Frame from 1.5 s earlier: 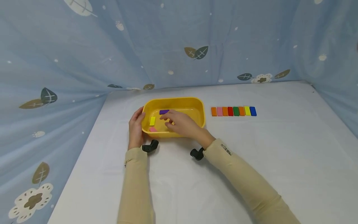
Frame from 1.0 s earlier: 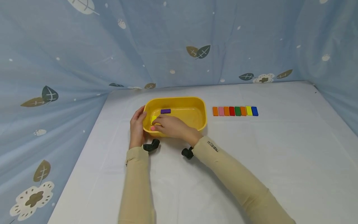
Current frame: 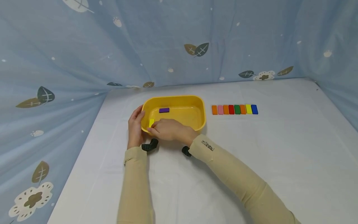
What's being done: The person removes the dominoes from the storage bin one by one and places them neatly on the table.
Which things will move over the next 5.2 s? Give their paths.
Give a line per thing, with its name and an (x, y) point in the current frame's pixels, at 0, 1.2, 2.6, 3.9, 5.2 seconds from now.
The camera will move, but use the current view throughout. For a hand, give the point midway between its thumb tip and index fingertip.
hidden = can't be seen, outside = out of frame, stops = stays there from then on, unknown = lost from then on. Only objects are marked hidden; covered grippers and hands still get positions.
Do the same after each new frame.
pink domino: hidden hidden (175, 116) (262, 108) hidden
right hand: (149, 133) (149, 134) (174, 115) (264, 104) (245, 97)

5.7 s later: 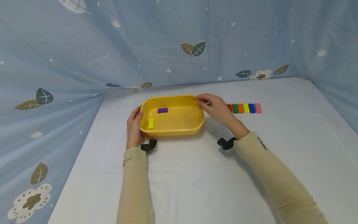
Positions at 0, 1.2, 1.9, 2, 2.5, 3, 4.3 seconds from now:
yellow domino: (151, 123) (151, 123) (151, 122) (151, 122) (152, 121) (177, 107) (265, 107)
right hand: (196, 101) (147, 127) (152, 130) (153, 130) (151, 126) (175, 107) (266, 103)

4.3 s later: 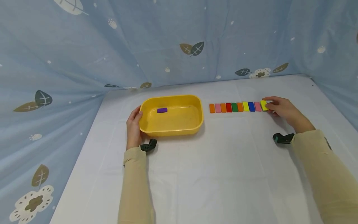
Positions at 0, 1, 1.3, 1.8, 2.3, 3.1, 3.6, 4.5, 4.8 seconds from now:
purple domino: (162, 110) (162, 110) (162, 110) (162, 110) (162, 110) (162, 110) (160, 110) (160, 120) (161, 121)
right hand: (265, 101) (267, 99) (264, 94) (240, 95) (203, 102) (160, 115) (156, 117) (161, 123) (161, 122)

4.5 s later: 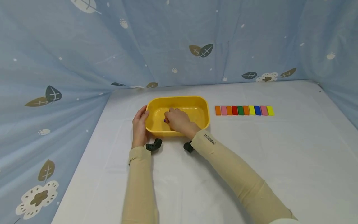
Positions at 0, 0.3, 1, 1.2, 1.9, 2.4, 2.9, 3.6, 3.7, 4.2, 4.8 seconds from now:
purple domino: (166, 120) (167, 121) (163, 118) (166, 116) (198, 103) (247, 101) (275, 102) (280, 108) (280, 108) (277, 109) (275, 110)
right hand: (167, 123) (167, 122) (159, 119) (160, 118) (196, 101) (247, 96) (277, 98) (282, 104) (282, 104) (280, 105) (280, 107)

